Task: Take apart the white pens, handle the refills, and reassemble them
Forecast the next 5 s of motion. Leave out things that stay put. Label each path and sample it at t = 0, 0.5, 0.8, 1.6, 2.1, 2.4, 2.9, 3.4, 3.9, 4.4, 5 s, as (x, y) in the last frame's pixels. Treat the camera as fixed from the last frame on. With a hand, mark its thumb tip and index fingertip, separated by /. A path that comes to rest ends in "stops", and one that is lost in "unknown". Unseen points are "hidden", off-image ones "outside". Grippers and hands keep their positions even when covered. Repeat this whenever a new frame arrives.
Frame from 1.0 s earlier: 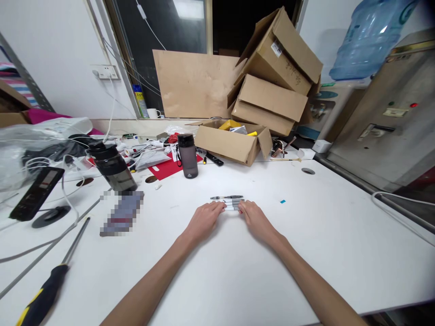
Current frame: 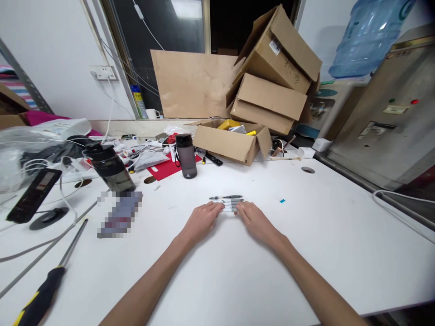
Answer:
white pen with grey grip: (228, 210) (228, 210) (228, 209) (226, 208) (227, 208) (226, 208) (226, 206) (222, 204) (221, 205) (225, 207) (219, 203)
left hand: (212, 215)/(224, 213) (213, 217)/(222, 216) (211, 216)/(219, 218) (208, 218)/(219, 217) (210, 216)/(219, 217) (209, 216)/(219, 216) (210, 215)/(219, 215) (212, 208)/(219, 211) (210, 208)/(218, 211) (213, 210)/(220, 213) (211, 203)/(215, 210)
right hand: (239, 207)/(238, 219) (243, 210)/(237, 218) (237, 207)/(235, 216) (234, 210)/(231, 208) (234, 207)/(231, 209) (235, 206)/(231, 208) (236, 205)/(233, 203) (244, 196)/(241, 195) (250, 192)/(247, 193) (241, 199)/(239, 210) (254, 189)/(253, 200)

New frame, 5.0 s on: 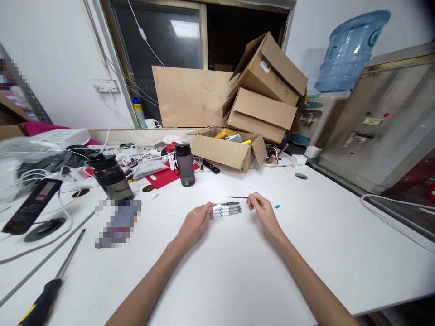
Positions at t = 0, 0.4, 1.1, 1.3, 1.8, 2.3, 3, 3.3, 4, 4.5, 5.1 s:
left hand: (209, 209)/(213, 217) (214, 211)/(215, 220) (215, 216)/(220, 217) (217, 217)/(223, 216) (217, 216)/(221, 216) (216, 215)/(220, 217) (214, 216)/(220, 218) (216, 216)/(219, 221) (215, 216)/(220, 218) (215, 215)/(220, 217) (214, 210)/(219, 207)
right hand: (250, 195)/(249, 206) (245, 199)/(243, 202) (244, 201)/(243, 203) (244, 200)/(243, 203) (242, 201)/(241, 203) (242, 200)/(242, 203) (250, 194)/(248, 207) (249, 195)/(248, 207) (245, 199)/(244, 201) (245, 199)/(244, 201) (248, 196)/(248, 203)

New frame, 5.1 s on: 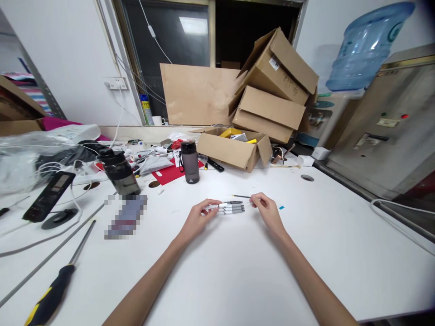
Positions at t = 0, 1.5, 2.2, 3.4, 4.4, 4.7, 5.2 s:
thin pen refill: (243, 197) (243, 197) (247, 197) (243, 198) (242, 201) (236, 207) hidden
right hand: (252, 196)/(251, 203) (253, 196)/(253, 203) (258, 193)/(258, 207) (254, 195)/(255, 204) (253, 195)/(253, 206) (240, 206)/(240, 213) (245, 201)/(239, 213)

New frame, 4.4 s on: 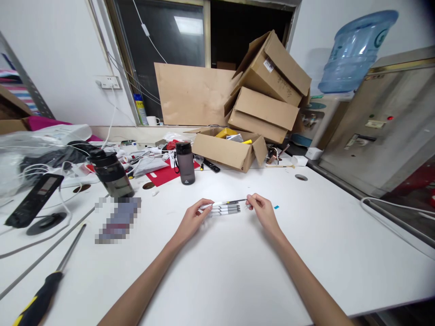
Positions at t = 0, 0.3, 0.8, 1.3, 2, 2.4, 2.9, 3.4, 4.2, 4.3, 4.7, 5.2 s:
white pen with grey grip: (211, 206) (216, 209) (219, 208) (218, 205) (218, 205) (218, 205) (222, 211) stops
left hand: (212, 206)/(215, 206) (216, 211)/(219, 209) (215, 209)/(217, 208) (212, 206)/(215, 207) (211, 206)/(214, 206) (212, 207)/(215, 207) (219, 212)/(222, 212) stops
right hand: (248, 195)/(249, 206) (236, 206)/(236, 213) (240, 201)/(234, 213) (243, 203)/(243, 202) (241, 201)/(242, 200) (241, 201)/(242, 200) (233, 210)/(233, 209) (234, 208)/(233, 210) (237, 207)/(232, 207) (237, 206)/(232, 208) (238, 207)/(233, 206) (239, 203)/(234, 207)

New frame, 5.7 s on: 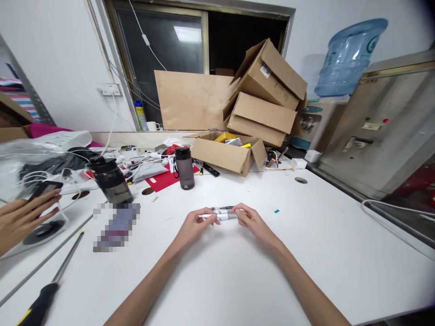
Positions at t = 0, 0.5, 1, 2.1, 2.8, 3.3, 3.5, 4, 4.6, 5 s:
white pen with grey grip: (222, 216) (213, 233) (241, 212) (257, 209) (257, 208) (256, 208) (257, 208) (255, 209) (257, 208) (229, 207)
left hand: (216, 215)/(217, 223) (220, 216)/(227, 223) (214, 212)/(219, 214) (197, 215)/(202, 217) (197, 216)/(203, 217) (197, 216)/(203, 217) (197, 216)/(203, 217) (197, 216)/(203, 217) (198, 214)/(203, 216) (218, 218)/(220, 218)
right hand: (236, 210)/(232, 215) (229, 213)/(222, 211) (250, 196)/(247, 197) (269, 195)/(271, 196) (270, 195)/(269, 194) (270, 195)/(270, 194) (271, 194)/(270, 194) (270, 196)/(270, 195) (271, 194)/(270, 196) (238, 208)/(237, 205)

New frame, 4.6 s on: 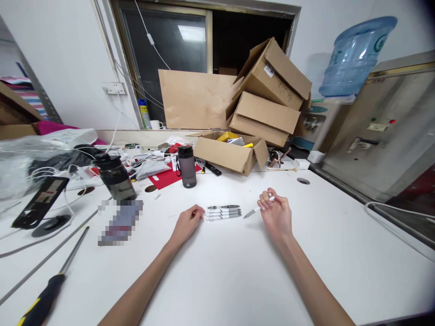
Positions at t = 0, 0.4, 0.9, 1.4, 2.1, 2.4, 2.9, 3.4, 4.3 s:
white pen with grey grip: (259, 207) (231, 205) (226, 212) (225, 208) (227, 243) (228, 247) stops
left hand: (200, 212)/(205, 214) (220, 216)/(222, 216) (216, 211)/(215, 213) (214, 209)/(212, 211) (215, 249)/(218, 245) (215, 254)/(217, 249) (213, 256)/(215, 249) (214, 256)/(215, 248) (203, 215)/(201, 223)
right hand: (274, 193)/(273, 196) (240, 207)/(239, 203) (238, 208)/(235, 212) (241, 207)/(239, 207) (246, 244)/(240, 242) (246, 248)/(240, 244) (247, 249)/(241, 244) (247, 250)/(241, 244) (251, 216)/(247, 219)

